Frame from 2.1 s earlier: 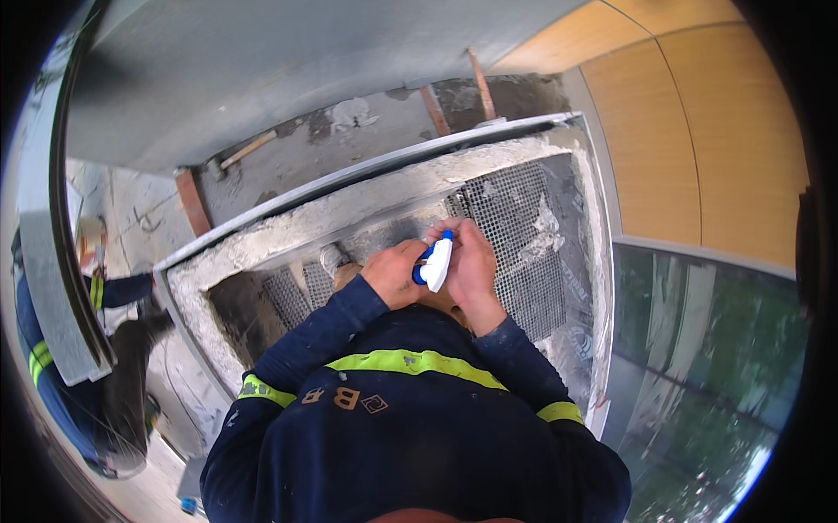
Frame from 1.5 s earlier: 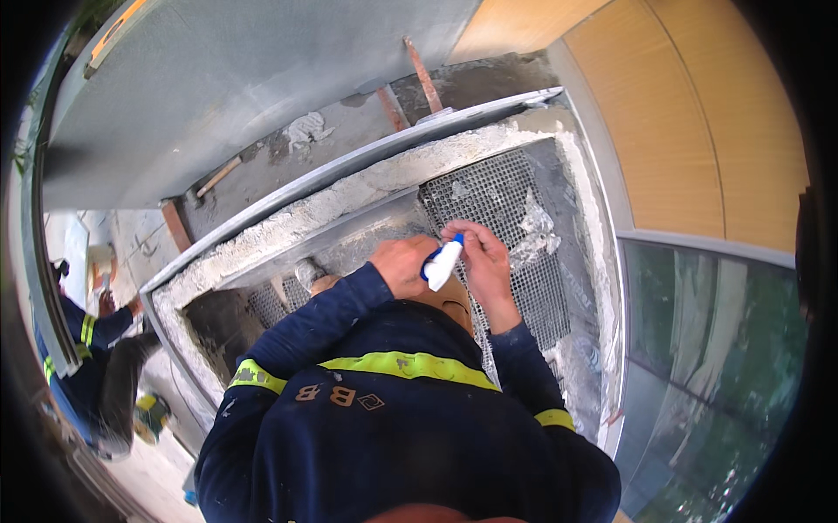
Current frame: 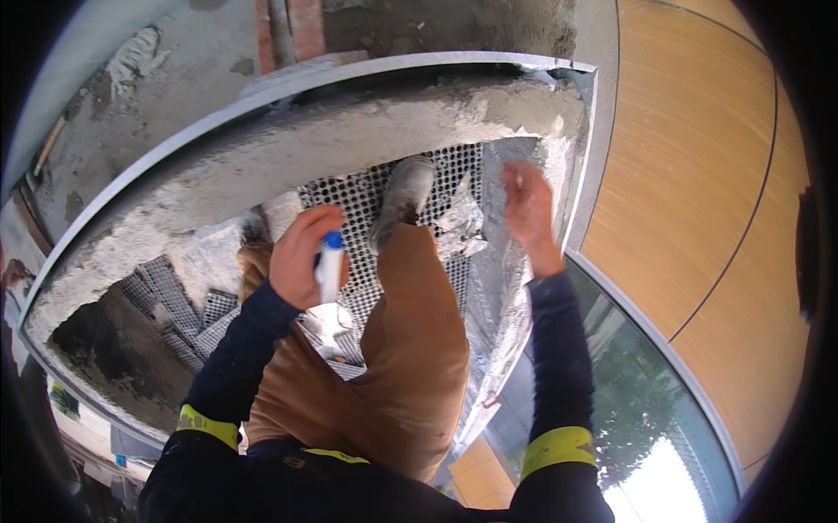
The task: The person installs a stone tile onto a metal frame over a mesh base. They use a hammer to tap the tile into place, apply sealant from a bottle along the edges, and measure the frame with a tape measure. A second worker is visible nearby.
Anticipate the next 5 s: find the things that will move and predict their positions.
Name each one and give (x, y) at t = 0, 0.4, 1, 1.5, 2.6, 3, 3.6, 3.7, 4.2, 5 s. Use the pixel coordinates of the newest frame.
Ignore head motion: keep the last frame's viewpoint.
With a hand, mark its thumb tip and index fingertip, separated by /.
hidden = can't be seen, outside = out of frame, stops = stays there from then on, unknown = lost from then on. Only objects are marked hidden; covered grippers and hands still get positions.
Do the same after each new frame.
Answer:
spray bottle with white and blue trigger: (329, 268) (347, 242) (345, 211) (348, 214) (364, 218) (541, 161) (573, 161) (567, 160) (565, 158) (532, 155)
left hand: (344, 256)/(343, 222) (358, 241)/(346, 219) (350, 215)/(345, 188) (355, 216)/(348, 190) (370, 221)/(355, 194) (524, 167)/(538, 120) (565, 161)/(566, 144) (556, 161)/(558, 144) (563, 164)/(561, 146) (560, 144)/(545, 133)
right hand: (507, 176)/(508, 170) (562, 100)/(543, 79) (564, 88)/(535, 75) (572, 94)/(556, 74) (578, 87)/(577, 82) (603, 103)/(595, 118) (595, 112)/(587, 126) (594, 110)/(587, 125) (588, 106)/(583, 121) (556, 82)/(546, 78)

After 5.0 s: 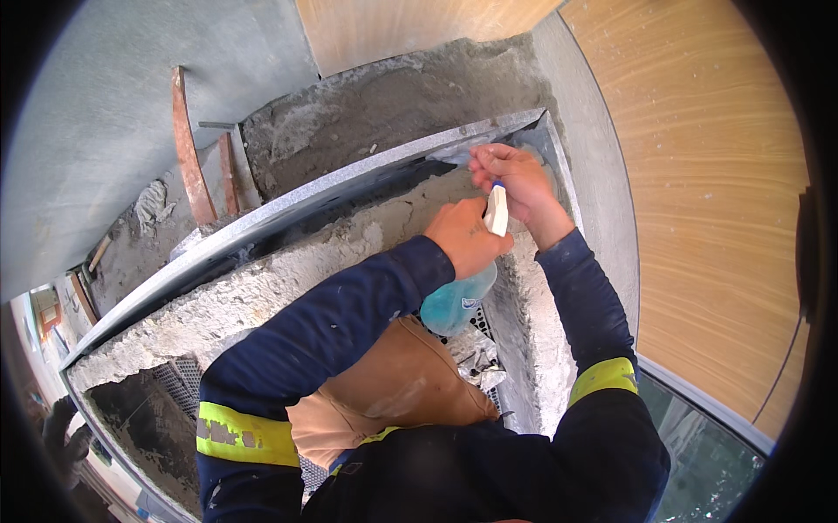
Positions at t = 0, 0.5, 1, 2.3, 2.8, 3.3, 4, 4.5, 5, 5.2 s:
spray bottle with white and blue trigger: (469, 268) (388, 218) (276, 281) (262, 280) (261, 283) (255, 285) (247, 278) (254, 274) (265, 275) (265, 280)
left hand: (504, 239)/(485, 230) (435, 216)/(402, 153) (267, 273)/(233, 240) (226, 282)/(208, 246) (224, 290)/(208, 255) (217, 300)/(206, 253) (226, 313)/(207, 256) (228, 308)/(208, 253) (235, 300)/(209, 254) (233, 302)/(208, 258)
right hand: (484, 155)/(473, 155) (490, 151)/(498, 143) (475, 150)/(493, 161) (507, 138)/(523, 128) (489, 160)/(502, 159) (496, 165)/(457, 157) (523, 158)/(488, 142) (500, 157)/(505, 147) (476, 145)/(498, 104) (474, 147)/(486, 99)

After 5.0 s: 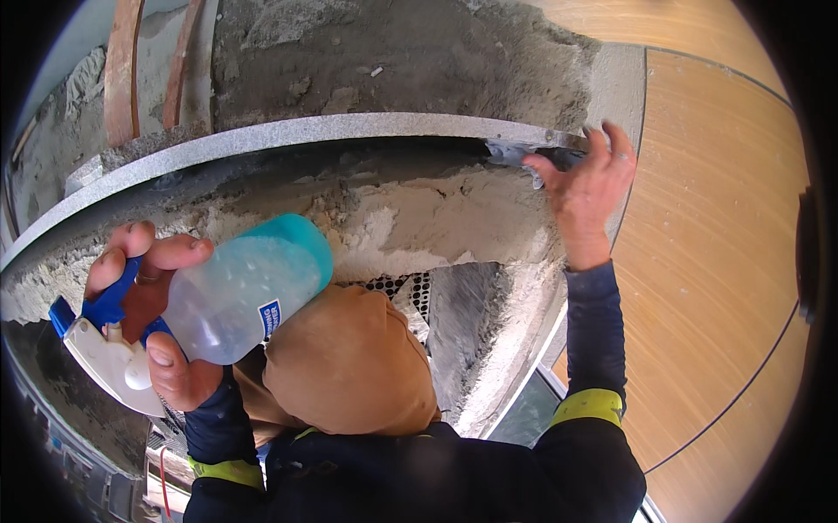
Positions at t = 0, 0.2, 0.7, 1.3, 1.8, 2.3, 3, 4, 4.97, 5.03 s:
spray bottle with white and blue trigger: (209, 303) (207, 309) (208, 302) (204, 302) (201, 303) (203, 300) (200, 300) (457, 261) (458, 273) (460, 275)
right hand: (540, 151)/(593, 127) (535, 152)/(582, 111) (548, 148)/(585, 104) (554, 147)/(579, 100) (594, 162)/(599, 147) (557, 176)/(557, 165) (570, 170)/(570, 169) (575, 221)/(563, 238) (566, 188)/(556, 191) (553, 179)/(552, 177)

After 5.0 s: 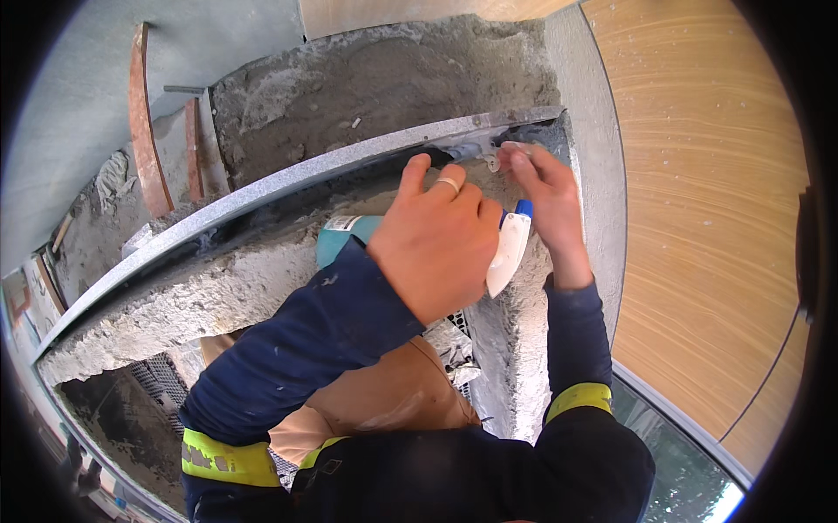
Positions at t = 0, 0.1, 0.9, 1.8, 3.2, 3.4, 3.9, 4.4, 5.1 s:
spray bottle with white and blue trigger: (419, 251) (417, 250) (417, 255) (414, 252) (205, 319) (207, 319) (192, 341) (192, 404) (168, 464)
left hand: (469, 251)/(477, 218) (463, 254)/(478, 214) (452, 269)/(475, 214) (445, 264)/(472, 211) (214, 316)/(170, 267) (217, 316)/(169, 266) (214, 346)/(169, 305) (216, 405)/(192, 381) (186, 455)/(157, 429)
right hand: (510, 154)/(508, 161) (500, 152)/(505, 152) (492, 182)/(499, 150) (487, 158)/(491, 138) (476, 131)/(478, 87) (473, 130)/(477, 84) (480, 122)/(480, 77) (391, 189)/(383, 184) (192, 427)/(181, 413)

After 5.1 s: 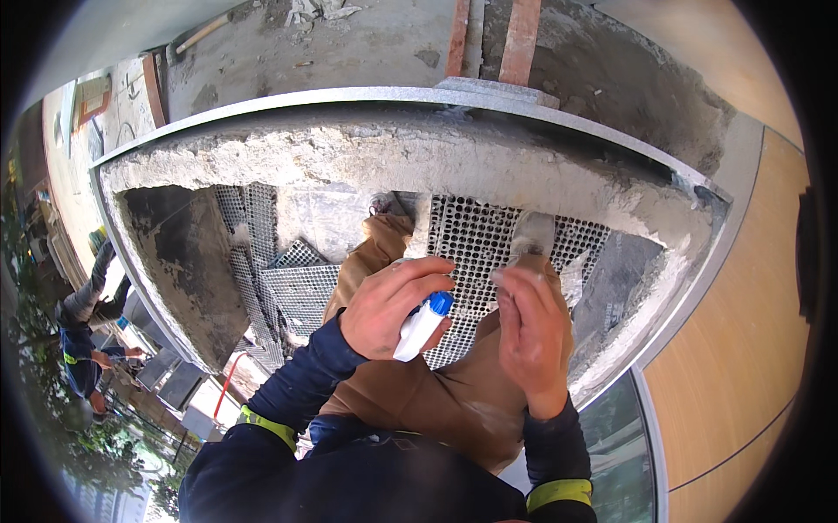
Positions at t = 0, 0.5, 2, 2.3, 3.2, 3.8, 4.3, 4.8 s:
spray bottle with white and blue trigger: (416, 327) (353, 334) (308, 445) (267, 442) (193, 362) (196, 343) (209, 357) (173, 367)
left hand: (441, 318)/(446, 285) (363, 340)/(359, 306) (297, 463)/(284, 459) (268, 468)/(244, 455) (180, 374)/(183, 372) (189, 353)/(188, 354) (209, 369)/(211, 368) (174, 386)/(179, 388)
right hand: (506, 293)/(509, 276) (455, 290)/(458, 265) (303, 460)/(303, 456) (402, 365)/(422, 361) (158, 314)/(161, 313) (124, 311)/(127, 313) (129, 267)/(131, 264) (94, 236)/(95, 234)

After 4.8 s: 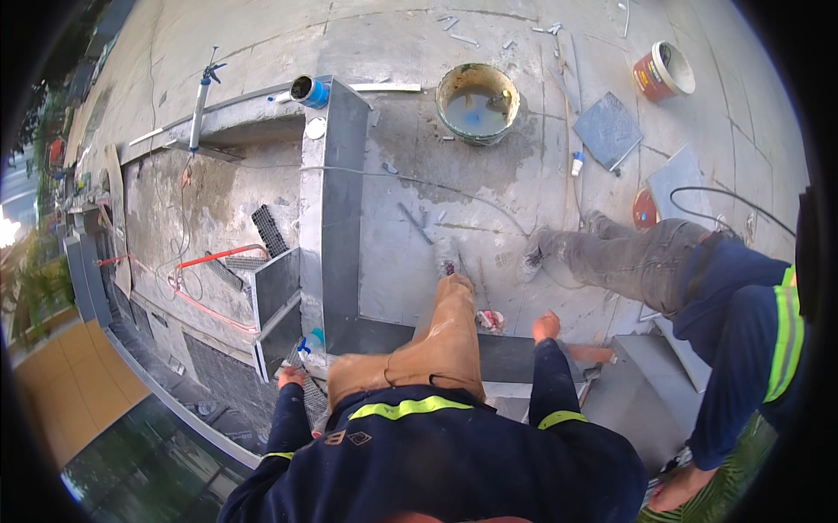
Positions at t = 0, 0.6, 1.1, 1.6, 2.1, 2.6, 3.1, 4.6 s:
blue cloth: (471, 118) (471, 118) (468, 125) (503, 88) (501, 86) (514, 69) outside hidden
left hand: (304, 375)/(295, 369) (357, 226)/(354, 220) (467, 134)/(464, 125) (490, 85)/(495, 91) (492, 79)/(495, 91) (513, 62)/(506, 70) outside/(480, 2) unknown
right hand: (539, 315)/(540, 314) (554, 152)/(533, 150) (551, 147)/(540, 140) (526, 104)/(512, 108) (512, 82)/(501, 96) (519, 67)/(506, 75) (516, 14)/(497, 15) unknown

